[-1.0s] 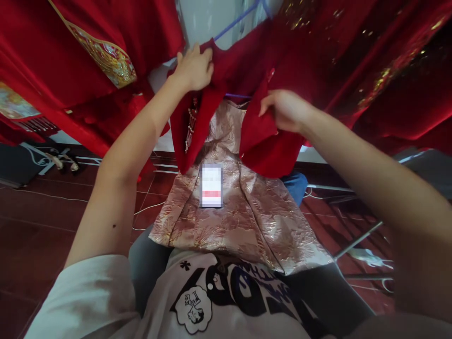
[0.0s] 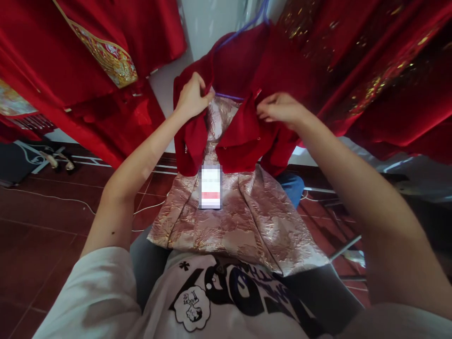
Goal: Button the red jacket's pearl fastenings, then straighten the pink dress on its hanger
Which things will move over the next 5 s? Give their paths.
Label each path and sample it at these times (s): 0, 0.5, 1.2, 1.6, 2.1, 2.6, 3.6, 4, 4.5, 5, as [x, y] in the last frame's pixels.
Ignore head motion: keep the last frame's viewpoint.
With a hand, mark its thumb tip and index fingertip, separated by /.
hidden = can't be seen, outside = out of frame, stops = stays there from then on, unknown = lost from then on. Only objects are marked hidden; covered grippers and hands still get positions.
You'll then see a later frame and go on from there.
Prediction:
purple hanger: [251, 33] [256, 24] stops
left hand: [215, 96]/[217, 85] [236, 94]/[243, 83] [229, 92]/[237, 81] [237, 98]/[242, 90] [241, 100]/[234, 97] [238, 100]/[236, 100] [216, 124]/[211, 117] [210, 128]/[205, 120] [207, 125]/[206, 117] [206, 122]/[205, 114]
right hand: [251, 113]/[256, 111] [244, 94]/[248, 84] [234, 88]/[243, 82] [236, 86]/[242, 86] [238, 92]/[251, 90] [238, 97]/[252, 90] [235, 129]/[240, 112] [246, 112]/[255, 100] [203, 127]/[202, 121] [206, 128]/[201, 123]

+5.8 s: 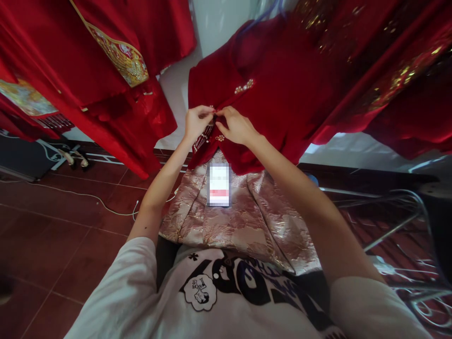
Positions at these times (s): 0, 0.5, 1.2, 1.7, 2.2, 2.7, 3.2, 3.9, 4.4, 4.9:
left hand: [212, 115]/[213, 112] [217, 118]/[214, 113] [212, 112]/[214, 112] [207, 139]/[205, 126] [212, 144]/[211, 142] [215, 148]/[214, 143] [213, 144]/[215, 142] [225, 147]/[222, 147] [213, 150]/[211, 144] [216, 147]/[216, 142]
right hand: [215, 123]/[216, 115] [216, 124]/[215, 116] [219, 126]/[215, 115] [225, 111]/[219, 111] [221, 143]/[222, 138] [220, 143]/[222, 142] [220, 143]/[214, 142] [227, 145]/[216, 145] [219, 142]/[222, 140] [221, 141]/[223, 140]

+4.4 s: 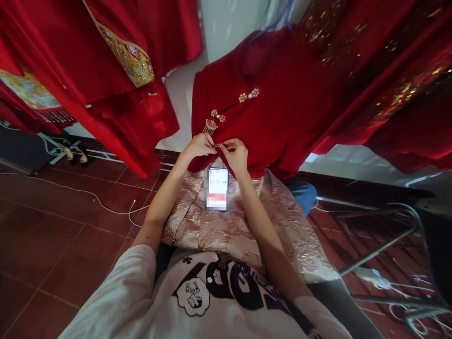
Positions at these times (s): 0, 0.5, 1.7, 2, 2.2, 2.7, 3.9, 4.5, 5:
left hand: [213, 154]/[212, 147] [217, 151]/[217, 146] [215, 149]/[217, 147] [201, 144]/[206, 139] [212, 152]/[214, 147] [218, 148]/[220, 149] [218, 110]/[220, 115] [239, 109]/[236, 108] [250, 102]/[251, 96]
right hand: [220, 146]/[223, 145] [222, 145]/[224, 144] [225, 150]/[217, 148] [249, 137]/[243, 133] [248, 134]/[244, 133] [221, 150]/[222, 145] [237, 141]/[237, 135] [243, 139]/[240, 135] [242, 138]/[239, 134]

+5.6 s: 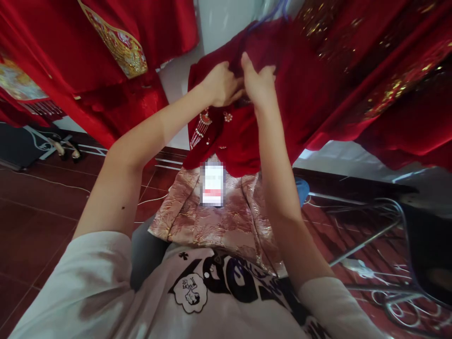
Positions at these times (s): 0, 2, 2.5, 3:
red jacket with pearl fastenings: [246, 104] hidden [191, 148] [191, 148]
pink brocade dress: [235, 209] [238, 180] [236, 186] [236, 187]
purple hanger: [274, 15] [272, 57] [275, 73] [272, 71]
right hand: [238, 58]/[256, 61] [320, 89]/[324, 101] [336, 94]/[319, 95] [312, 121]/[295, 132]

